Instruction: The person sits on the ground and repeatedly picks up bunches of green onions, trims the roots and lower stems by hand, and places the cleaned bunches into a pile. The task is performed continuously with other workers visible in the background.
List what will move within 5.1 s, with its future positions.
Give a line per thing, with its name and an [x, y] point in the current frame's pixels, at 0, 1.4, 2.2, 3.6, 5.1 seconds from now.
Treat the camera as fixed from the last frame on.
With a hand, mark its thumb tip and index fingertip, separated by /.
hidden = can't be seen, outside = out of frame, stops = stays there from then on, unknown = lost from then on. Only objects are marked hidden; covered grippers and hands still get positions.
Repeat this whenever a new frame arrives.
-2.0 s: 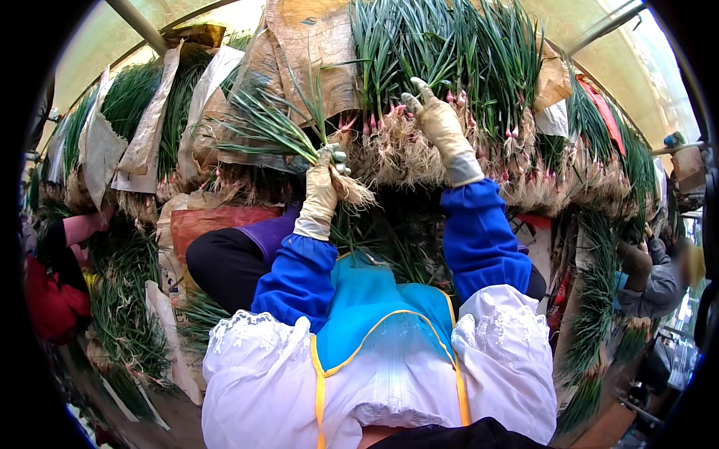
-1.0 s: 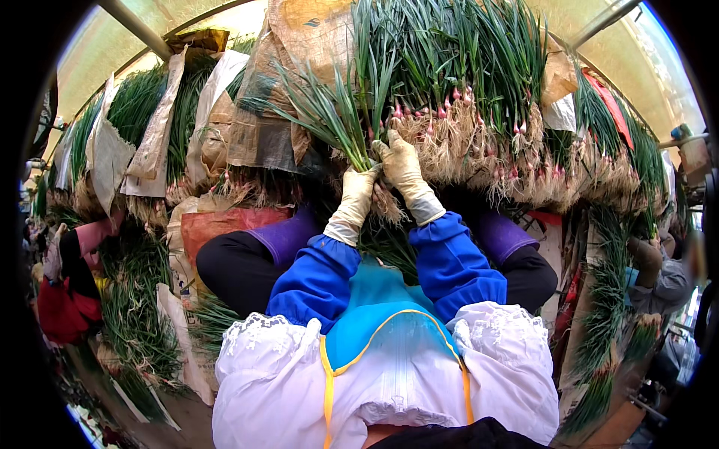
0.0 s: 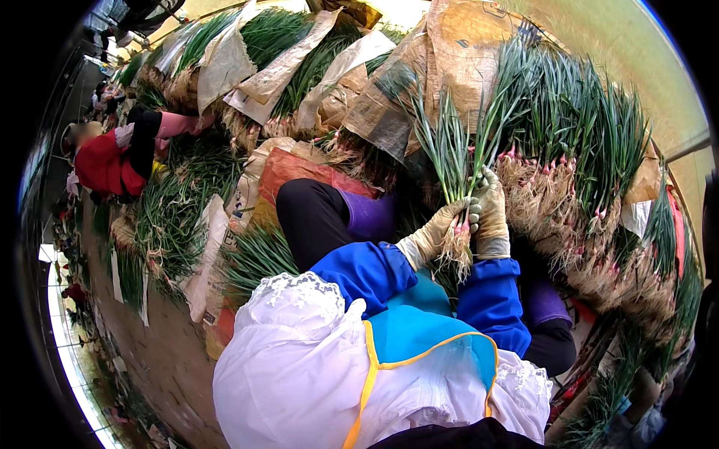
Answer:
bunch of green onions: [455, 182] [430, 147] [477, 169] [464, 162] [463, 187]
left hand: [464, 198]/[475, 201] [445, 166]/[451, 162] [492, 192]/[488, 195] [477, 186]/[482, 181] [471, 204]/[472, 212]
right hand: [485, 170]/[475, 175] [478, 140]/[488, 135] [481, 182]/[491, 190] [558, 175]/[569, 173] [498, 192]/[487, 188]

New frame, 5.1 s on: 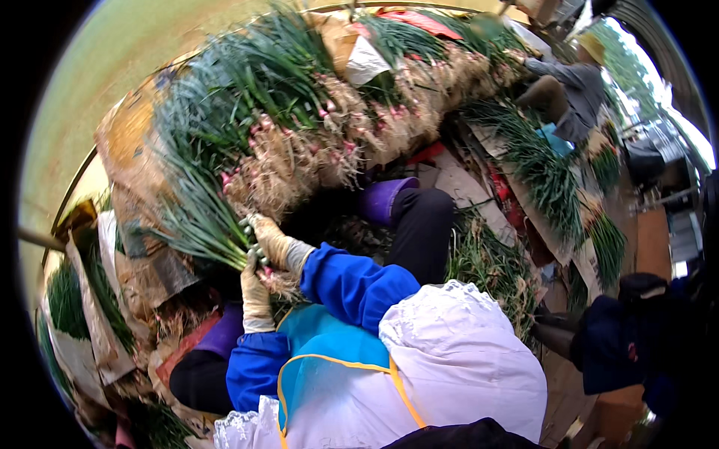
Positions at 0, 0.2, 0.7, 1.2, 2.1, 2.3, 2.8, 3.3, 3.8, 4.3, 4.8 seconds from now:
bunch of green onions: [230, 249] [232, 252] [227, 251] [228, 246] [243, 244] [247, 243] [262, 236] [184, 238] [209, 228] [233, 231] [243, 228]
left hand: [248, 249]/[256, 251] [254, 249]/[261, 251] [247, 250]/[256, 254] [245, 249]/[259, 246] [274, 247]/[278, 250] [278, 246]/[283, 250] [288, 243]/[298, 238] [211, 238]/[216, 225] [234, 226]/[235, 222] [258, 229]/[257, 223] [264, 230]/[267, 226]
right hand: [249, 217]/[242, 225] [252, 214]/[251, 223] [242, 221]/[243, 224] [250, 202]/[238, 207] [263, 226]/[271, 214] [268, 227]/[277, 208] [292, 213]/[286, 207] [260, 222]/[260, 217] [275, 161]/[272, 161] [261, 180]/[257, 190] [268, 191]/[261, 202]

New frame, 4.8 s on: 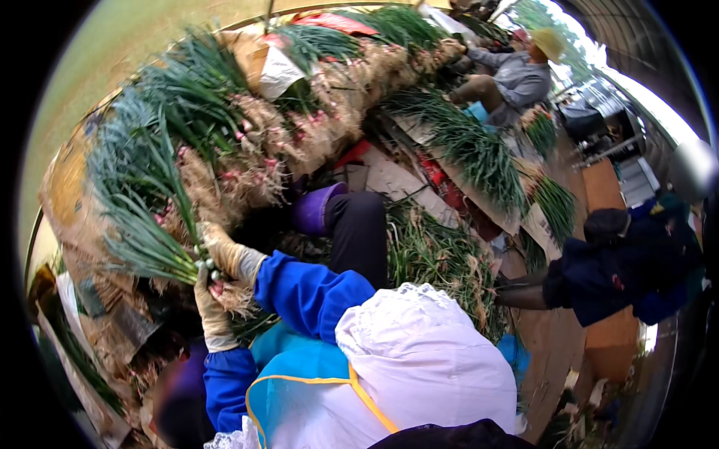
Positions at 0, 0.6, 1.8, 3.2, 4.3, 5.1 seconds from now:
bunch of green onions: [180, 267] [159, 257] [144, 279] [139, 291] [145, 280] [155, 271]
left hand: [200, 264]/[202, 260] [181, 259]/[190, 250] [166, 274]/[167, 271] [153, 286]/[149, 268] [163, 282]/[162, 266] [185, 268]/[182, 265]
right hand: [196, 223]/[192, 236] [189, 221]/[185, 218] [198, 221]/[198, 212] [177, 193]/[184, 177] [231, 153]/[245, 157] [219, 166]/[229, 160]

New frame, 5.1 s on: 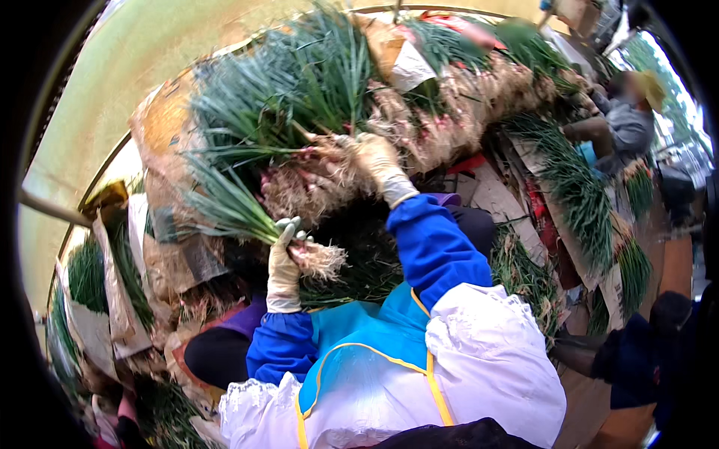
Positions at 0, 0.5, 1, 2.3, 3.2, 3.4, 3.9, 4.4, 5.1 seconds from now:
bunch of green onions: [256, 222] [260, 221] [263, 226] [271, 233] [271, 232] [268, 237] [265, 239] [269, 241] [245, 249]
left hand: [289, 229]/[286, 224] [295, 222]/[297, 216] [296, 229]/[300, 225] [297, 240]/[303, 233] [301, 235]/[306, 237] [298, 238]/[306, 242] [290, 239]/[300, 242] [295, 244]/[301, 246] [267, 250]/[271, 252]
right hand: [347, 143]/[357, 140] [356, 129]/[362, 127] [313, 212]/[314, 210] [296, 207]/[299, 212] [259, 193]/[259, 176] [252, 187]/[254, 182] [266, 187]/[266, 188] [256, 170]/[255, 175] [294, 186]/[285, 204]

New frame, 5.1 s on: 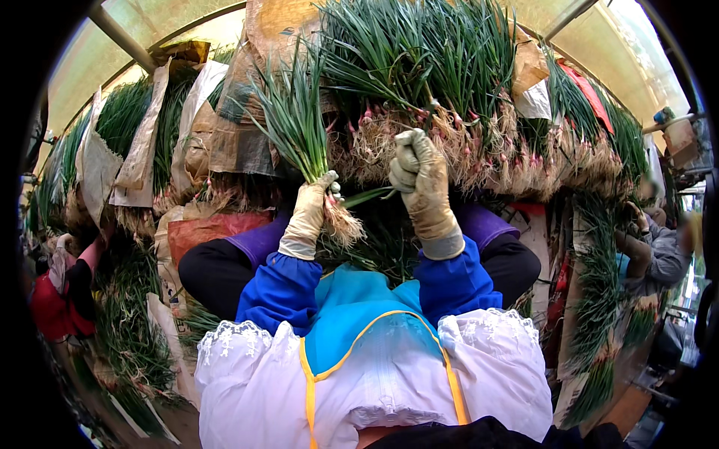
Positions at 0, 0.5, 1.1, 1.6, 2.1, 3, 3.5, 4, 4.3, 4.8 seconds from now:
bunch of green onions: [311, 161] [272, 150] [352, 154] [341, 168] [338, 157] [343, 142] [302, 138] [314, 154] [320, 151] [368, 155]
single green onion: hidden [400, 81] [395, 119] [388, 117] hidden hidden hidden hidden hidden hidden
single green onion: hidden hidden hidden hidden hidden hidden hidden [430, 88] [431, 80] [402, 137]
left hand: [333, 173]/[335, 177] [293, 155]/[299, 146] [386, 171]/[388, 172] [368, 183]/[375, 186] [360, 181]/[363, 177] [353, 172]/[360, 175] [326, 160]/[331, 148] [329, 166]/[339, 156] [340, 163]/[345, 156] [394, 181]/[400, 181]
right hand: [417, 134]/[400, 144] [428, 103]/[430, 101] [400, 150]/[396, 156] [376, 154]/[375, 155] [415, 147]/[406, 148] [358, 168]/[361, 163] [399, 252]/[402, 248] [436, 111]/[443, 107] [456, 98]/[451, 103] [408, 171]/[405, 178]

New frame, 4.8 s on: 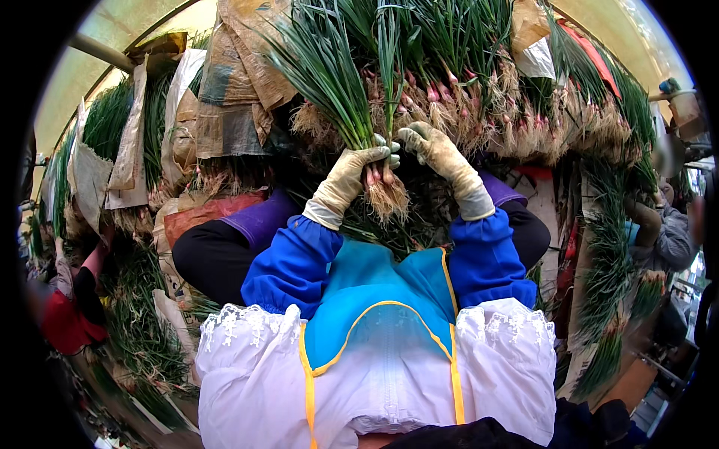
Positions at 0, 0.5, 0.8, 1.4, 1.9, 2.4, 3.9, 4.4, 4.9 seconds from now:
bunch of green onions: [354, 123] [355, 139] [367, 141] [339, 154] [347, 156] [279, 135] [344, 147] [366, 161] [366, 151]
single green onion: [390, 101] [386, 114] [380, 117] [371, 123] [385, 128] hidden hidden hidden hidden
left hand: [386, 149]/[392, 148] [387, 169]/[385, 175] [394, 183]/[392, 177] [372, 173]/[372, 177] [378, 183]/[379, 182] [309, 156]/[316, 149] [380, 168]/[381, 167] [394, 188]/[393, 196] [389, 187]/[389, 184]
right hand: [399, 137]/[398, 144] [381, 151]/[397, 151] [389, 157]/[404, 164] [447, 142]/[434, 148] [377, 161]/[387, 168] [405, 230]/[412, 223] [442, 153]/[433, 151] [414, 141]/[409, 143] [381, 169]/[390, 171]

